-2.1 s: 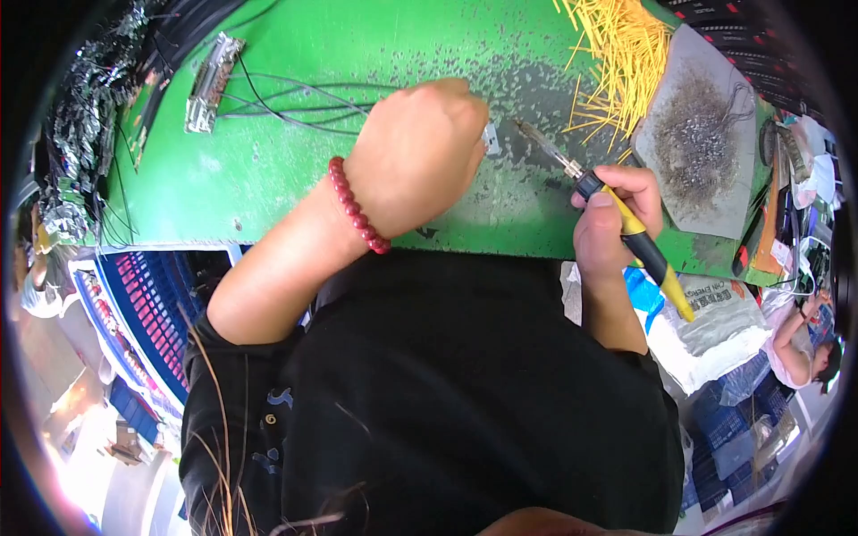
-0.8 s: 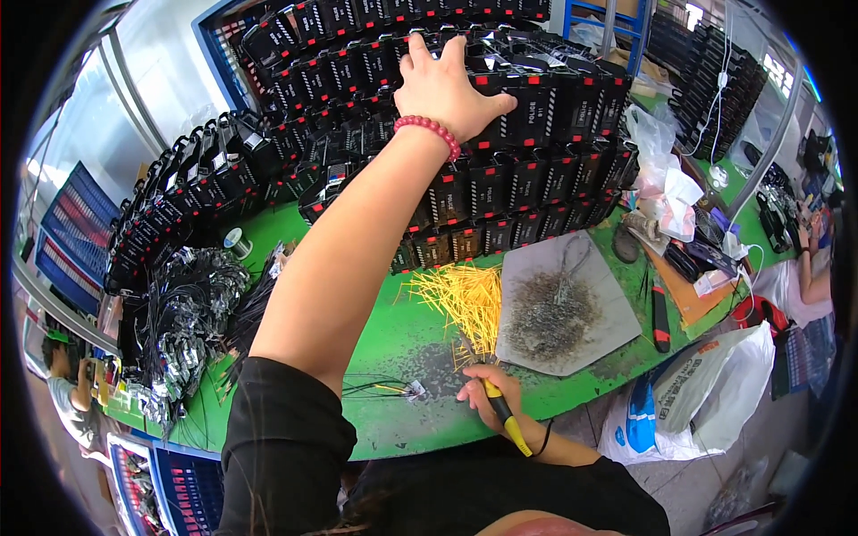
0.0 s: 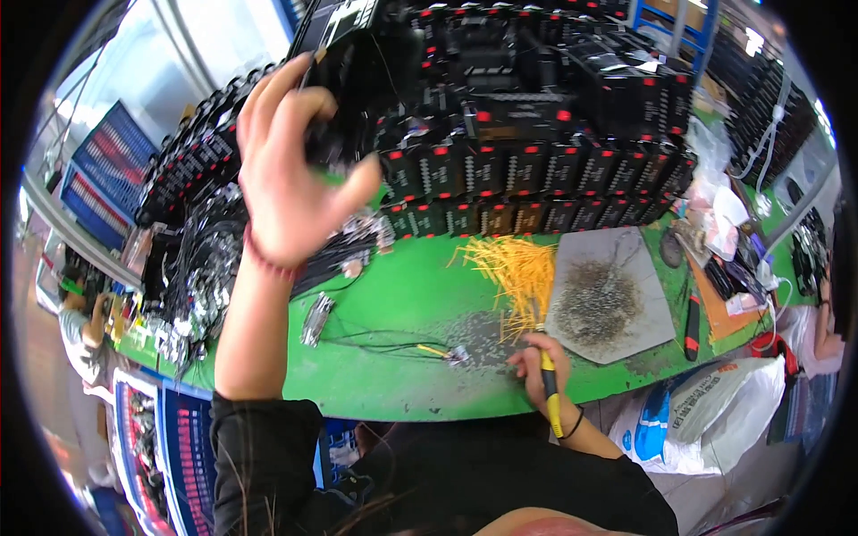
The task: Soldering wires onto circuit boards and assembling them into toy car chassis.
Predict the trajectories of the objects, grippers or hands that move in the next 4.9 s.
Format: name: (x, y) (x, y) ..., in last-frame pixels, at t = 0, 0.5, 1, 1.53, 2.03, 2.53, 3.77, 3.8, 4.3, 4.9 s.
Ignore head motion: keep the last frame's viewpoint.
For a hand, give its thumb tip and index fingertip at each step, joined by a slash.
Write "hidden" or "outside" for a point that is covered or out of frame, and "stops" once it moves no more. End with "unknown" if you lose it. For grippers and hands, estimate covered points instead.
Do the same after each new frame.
yellow and black soldering iron: (548, 375) (542, 356) (478, 324) (468, 261) (498, 347) (498, 349) (506, 351) (505, 352) (497, 354) (482, 360)
black toy car chassis: (351, 80) (370, 342) (426, 321) (414, 282) (412, 297) stops
left hand: (357, 153)/(327, 113) (316, 426)/(299, 378) (382, 320)/(373, 293) (427, 325)/(427, 321) (450, 345)/(447, 340) (453, 348)/(448, 346) (449, 348)/(446, 344) stops
right hand: (526, 349)/(526, 338) (488, 339)/(506, 323) (473, 313)/(462, 309) (453, 255)/(444, 256) (470, 339)/(475, 319) (467, 345)/(470, 332) (478, 343)/(480, 328) (478, 342)/(479, 327) (463, 347)/(470, 322) (471, 360)/(456, 341)

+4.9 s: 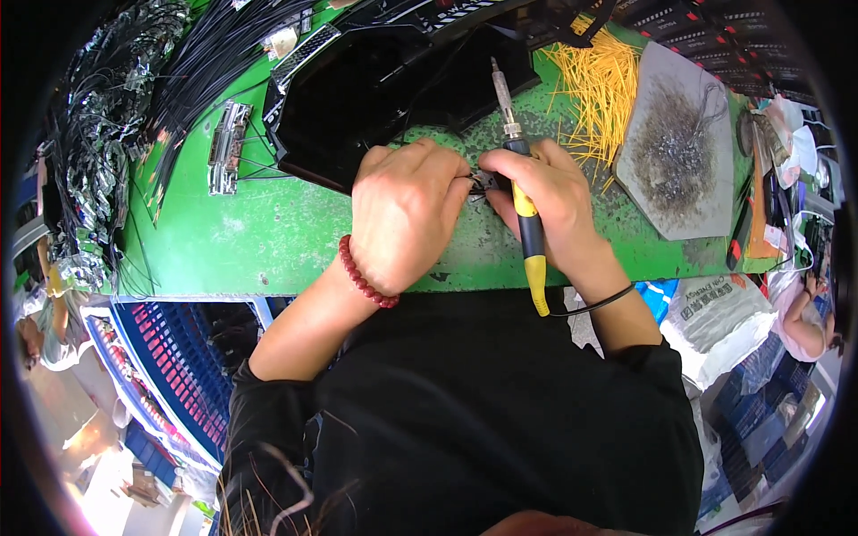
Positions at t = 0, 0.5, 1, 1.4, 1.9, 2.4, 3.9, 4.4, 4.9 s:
yellow and black soldering iron: (524, 201) (557, 209) (557, 197) (552, 193) (564, 204) (521, 205) (718, 272) (721, 255) (668, 242)
right hand: (498, 193)/(481, 164) (507, 193)/(519, 154) (497, 184)/(510, 141) (495, 175)/(508, 132) (508, 179)/(516, 149) (497, 198)/(484, 170) (712, 234)/(716, 227) (711, 215)/(714, 213) (656, 222)/(659, 205)

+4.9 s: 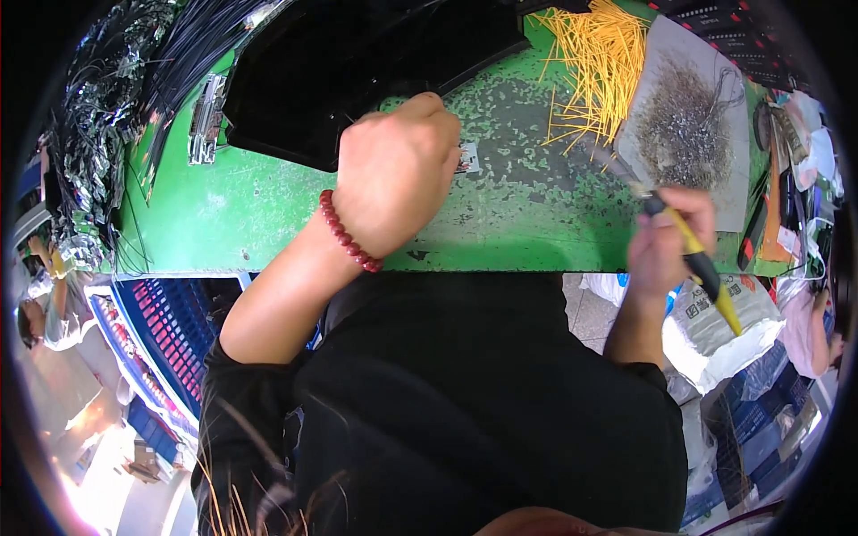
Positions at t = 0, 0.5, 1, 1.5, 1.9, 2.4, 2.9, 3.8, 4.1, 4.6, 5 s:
yellow and black soldering iron: (677, 234) (601, 214) (598, 214) (603, 216) (599, 219) (587, 226) (596, 227) (577, 240) (580, 237) (598, 235) (590, 216)
right hand: (665, 211)/(669, 193) (567, 194)/(572, 177) (557, 193)/(567, 179) (573, 197)/(579, 180) (564, 203)/(578, 184) (546, 208)/(562, 190) (556, 208)/(574, 186) (537, 217)/(552, 199) (537, 212)/(552, 194) (553, 210)/(573, 189) (541, 201)/(570, 150)

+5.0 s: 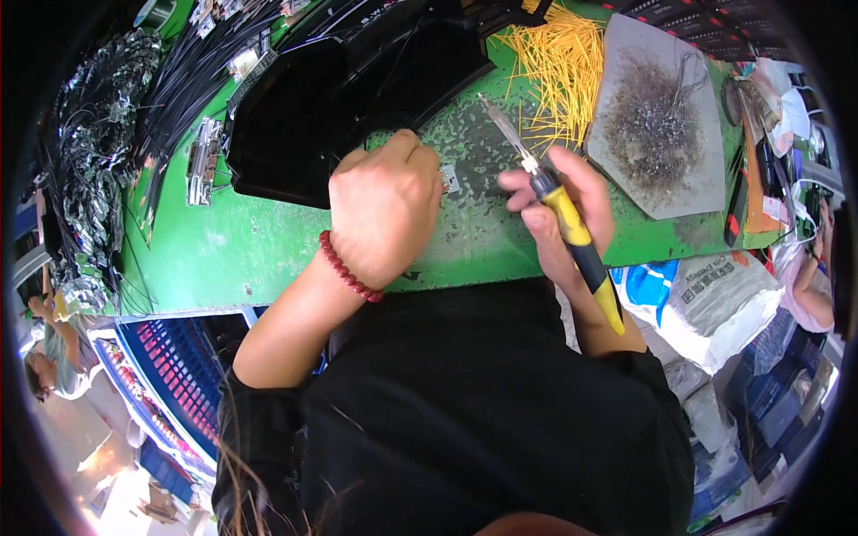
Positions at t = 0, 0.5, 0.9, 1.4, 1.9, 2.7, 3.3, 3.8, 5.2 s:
yellow and black soldering iron: (564, 217) (522, 204) (501, 209) (498, 209) (505, 201) (565, 225) (566, 218) (542, 225) (721, 234)
left hand: (429, 174)/(422, 178) (436, 194)/(426, 184) (433, 177)/(428, 162) (407, 159)/(413, 144) (454, 207)/(465, 193) (464, 204)/(460, 198) (467, 210)/(463, 204) (458, 215)/(453, 204) (428, 185)/(427, 181)
right hand: (516, 210)/(537, 159) (477, 171)/(484, 147) (477, 191)/(470, 170) (474, 190)/(467, 178) (474, 174)/(472, 152) (487, 209)/(523, 158) (490, 214)/(522, 155) (479, 208)/(502, 168) (706, 191)/(709, 193)

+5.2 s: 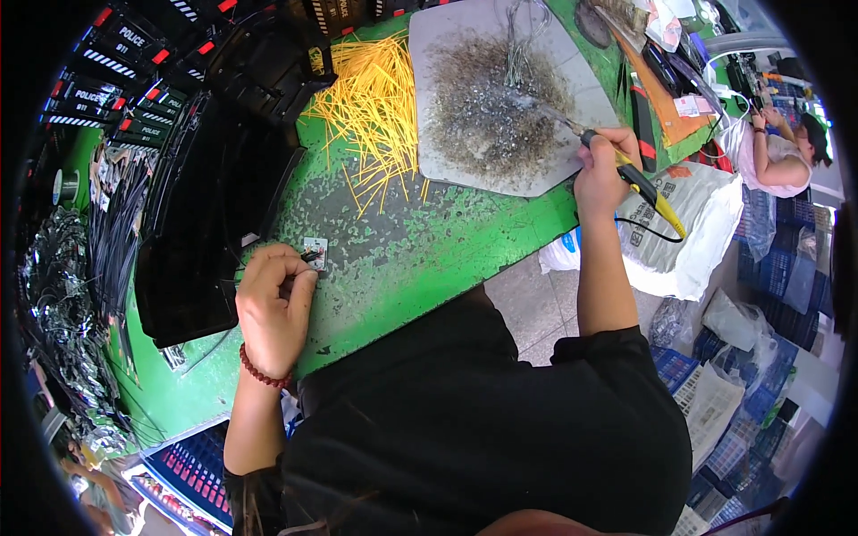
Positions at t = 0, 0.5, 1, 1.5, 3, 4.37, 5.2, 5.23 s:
yellow and black soldering iron: (626, 170) (622, 172) (493, 243) (448, 271) (448, 276) (426, 243) (512, 273) (494, 278)
black toy car chassis: (221, 194) (221, 194) (221, 194) (221, 194) (221, 194) (221, 194) (346, 173) (346, 173)
small circuit board with black and yellow wires: (315, 253) (314, 255) (322, 246) (322, 247) (322, 248) (327, 247) (433, 295) (420, 292)
chrome toy light bar with wires: (174, 356) (174, 356) (174, 356) (174, 356) (174, 356) (205, 358) hidden hidden
left hand: (304, 273)/(300, 272) (305, 274)/(300, 273) (319, 263)/(312, 263) (316, 264)/(310, 261) (315, 261)/(311, 259) (261, 351)/(252, 318) (285, 218)/(301, 197) (276, 204)/(276, 179)
right hand: (591, 135)/(595, 136) (585, 135)/(587, 136) (458, 236)/(463, 219) (404, 273)/(415, 249) (408, 278)/(417, 252) (334, 243)/(344, 176) (434, 252)/(487, 210) (414, 250)/(453, 213)

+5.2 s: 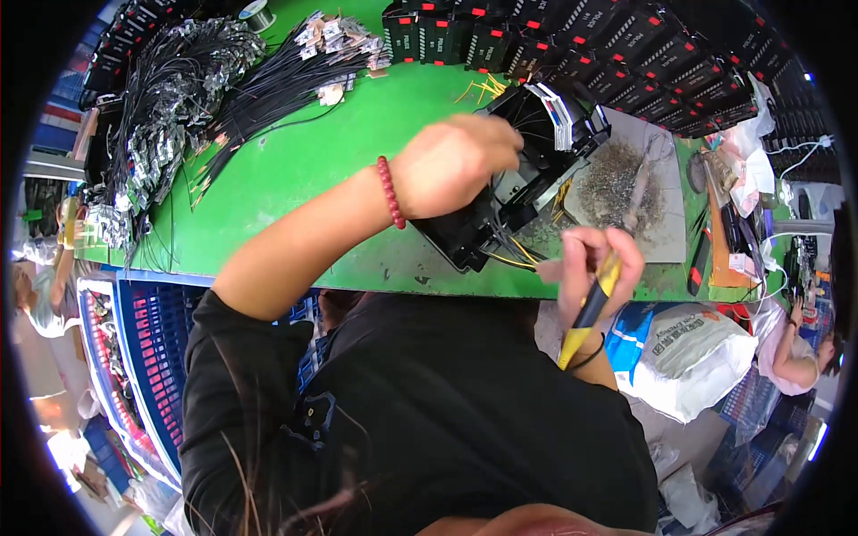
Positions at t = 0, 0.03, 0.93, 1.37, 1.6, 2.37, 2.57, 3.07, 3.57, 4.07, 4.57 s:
yellow and black soldering iron: (606, 275) (597, 271) (509, 249) (502, 245) (475, 241) (516, 238) (507, 236) (522, 229) (477, 221) (638, 242) (665, 279)
black toy car chassis: (516, 174) (514, 175) (214, 368) (297, 351) (292, 373) hidden hidden hidden hidden hidden hidden
small circuit board with black wire: (331, 94) (331, 94) (331, 94) (331, 94) (331, 94) (331, 94) (331, 94) (415, 174) (445, 210) stops
left hand: (489, 167)/(513, 162) (489, 155)/(502, 142) (213, 384)/(219, 389) (310, 359)/(319, 369) (306, 374)/(318, 385) (183, 318)/(193, 324) (249, 173)/(249, 169) (377, 175)/(385, 164) (352, 214)/(354, 206) (475, 218)/(475, 210) (523, 158)/(525, 155)
right hand: (564, 244)/(611, 229) (555, 235)/(596, 220) (465, 195)/(474, 170) (457, 195)/(468, 168) (430, 201)/(436, 172) (478, 218)/(485, 199) (472, 218)/(475, 202) (478, 224)/(495, 196) (452, 209)/(449, 182) (638, 228)/(630, 193) (670, 259)/(663, 235)

